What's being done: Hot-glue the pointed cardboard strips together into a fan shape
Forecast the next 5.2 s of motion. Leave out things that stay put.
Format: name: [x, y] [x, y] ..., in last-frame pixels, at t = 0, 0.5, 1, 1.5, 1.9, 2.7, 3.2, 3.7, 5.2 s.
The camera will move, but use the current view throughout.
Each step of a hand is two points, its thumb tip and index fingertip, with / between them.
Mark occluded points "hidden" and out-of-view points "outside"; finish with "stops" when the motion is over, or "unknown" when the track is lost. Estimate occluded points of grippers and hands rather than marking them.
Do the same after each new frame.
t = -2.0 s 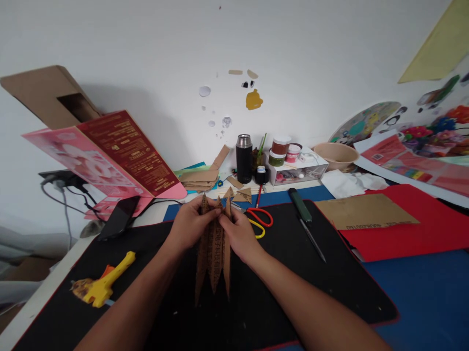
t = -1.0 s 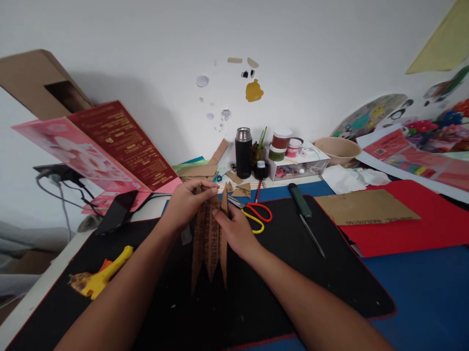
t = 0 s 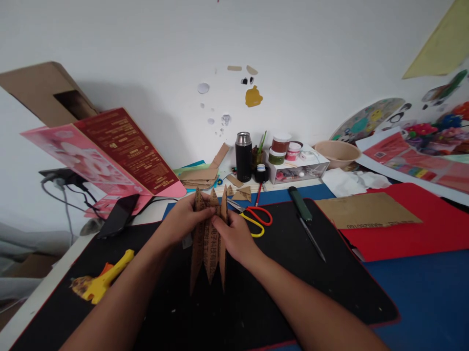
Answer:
joined pointed cardboard strips: [210, 239] [210, 239] [210, 239] [211, 239] [210, 240] [211, 239] [210, 240] [223, 222] [217, 209]
left hand: [217, 209]/[215, 203] [219, 209]/[216, 205] [219, 209]/[217, 205] [220, 209]/[218, 205] [219, 211]/[215, 204] [221, 209]/[214, 205] [222, 210]/[212, 204] [208, 198]/[216, 193] [194, 214]/[195, 215]
right hand: [211, 216]/[207, 215] [212, 215]/[208, 213] [212, 216]/[207, 214] [212, 215]/[208, 215] [212, 216]/[207, 214] [213, 216]/[208, 218] [212, 217]/[207, 220] [226, 201]/[222, 200] [222, 200]/[219, 210]

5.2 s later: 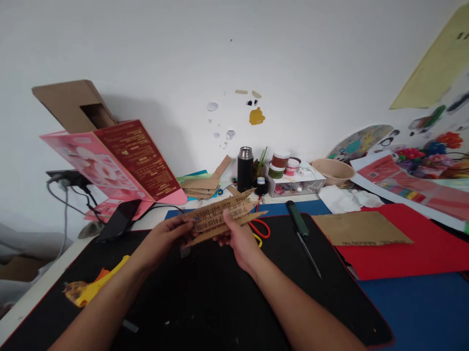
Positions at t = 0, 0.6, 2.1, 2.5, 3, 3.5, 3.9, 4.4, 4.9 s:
joined pointed cardboard strips: [218, 218] [178, 262] [213, 250] [216, 250] [217, 251] stops
left hand: [196, 223]/[196, 224] [158, 224]/[158, 225] [219, 221]/[220, 213] [220, 220]/[218, 213] stops
right hand: [224, 210]/[219, 219] [209, 223]/[204, 233] [218, 220]/[213, 217] stops

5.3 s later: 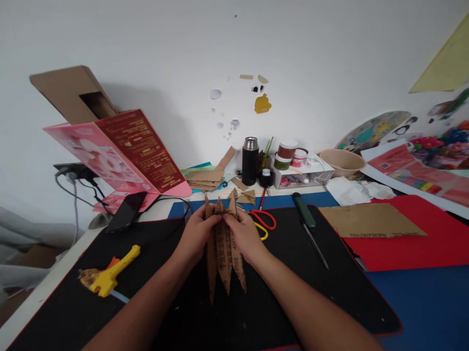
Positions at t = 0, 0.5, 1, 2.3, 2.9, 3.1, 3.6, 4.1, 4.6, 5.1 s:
joined pointed cardboard strips: [224, 245] [221, 245] [220, 246] [221, 244] [220, 246] [218, 248] stops

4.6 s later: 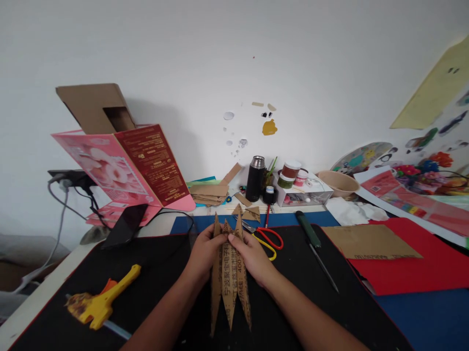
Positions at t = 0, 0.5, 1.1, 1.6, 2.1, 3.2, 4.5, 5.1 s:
joined pointed cardboard strips: [229, 270] [229, 271] [226, 266] [227, 253] [227, 254] [226, 267] [224, 261] [224, 263]
left hand: [232, 235]/[229, 228] [232, 235]/[231, 227] [232, 231]/[228, 227] [226, 228]/[224, 227] [228, 230]/[225, 229] [229, 235]/[226, 230] [211, 217]/[223, 219] [215, 216]/[226, 221]

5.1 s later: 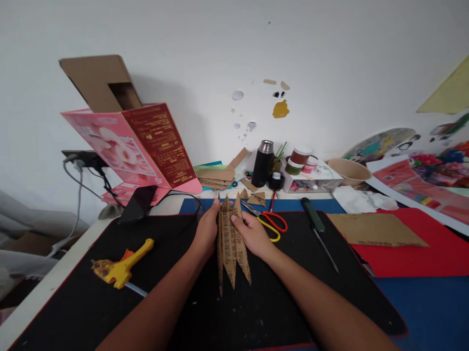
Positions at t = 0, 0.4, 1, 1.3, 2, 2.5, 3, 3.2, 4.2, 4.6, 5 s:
joined pointed cardboard strips: [230, 241] [230, 240] [226, 242] [225, 245] [227, 237] [228, 237] [229, 240] [237, 232] [232, 219] stops
left hand: [222, 198]/[232, 203] [224, 199]/[233, 203] [233, 210]/[230, 209] [236, 214]/[233, 214] [229, 205]/[224, 201] [230, 205]/[224, 200] [228, 203]/[228, 202] [224, 199]/[237, 201] [236, 208]/[238, 204] [237, 209]/[237, 203] [232, 205]/[237, 203]
right hand: [231, 216]/[229, 221] [232, 215]/[228, 217] [242, 207]/[239, 217] [241, 209]/[237, 214] [237, 212]/[236, 223] [235, 217]/[225, 230] [229, 225]/[221, 233] [232, 220]/[228, 225] [228, 225]/[231, 227] stops

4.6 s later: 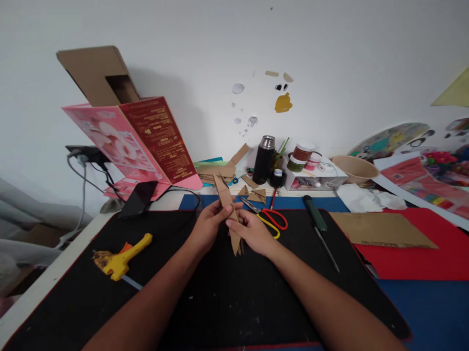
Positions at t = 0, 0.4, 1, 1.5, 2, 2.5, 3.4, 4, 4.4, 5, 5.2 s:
left hand: [234, 206]/[236, 199] [230, 201]/[235, 200] [230, 201]/[235, 200] [234, 205]/[237, 201] [236, 205]/[235, 199] [237, 205]/[237, 200] [231, 202]/[235, 199] [232, 202]/[236, 200] [232, 202]/[235, 199] [229, 199]/[237, 197] [219, 192]/[240, 194]
right hand: [225, 221]/[230, 223] [224, 222]/[228, 222] [223, 224]/[227, 223] [223, 224]/[229, 224] [222, 225]/[225, 220] [221, 227]/[226, 220] [222, 222]/[227, 223] [221, 223]/[226, 222] [221, 224]/[229, 226] [224, 221]/[228, 225] [234, 210]/[226, 221]

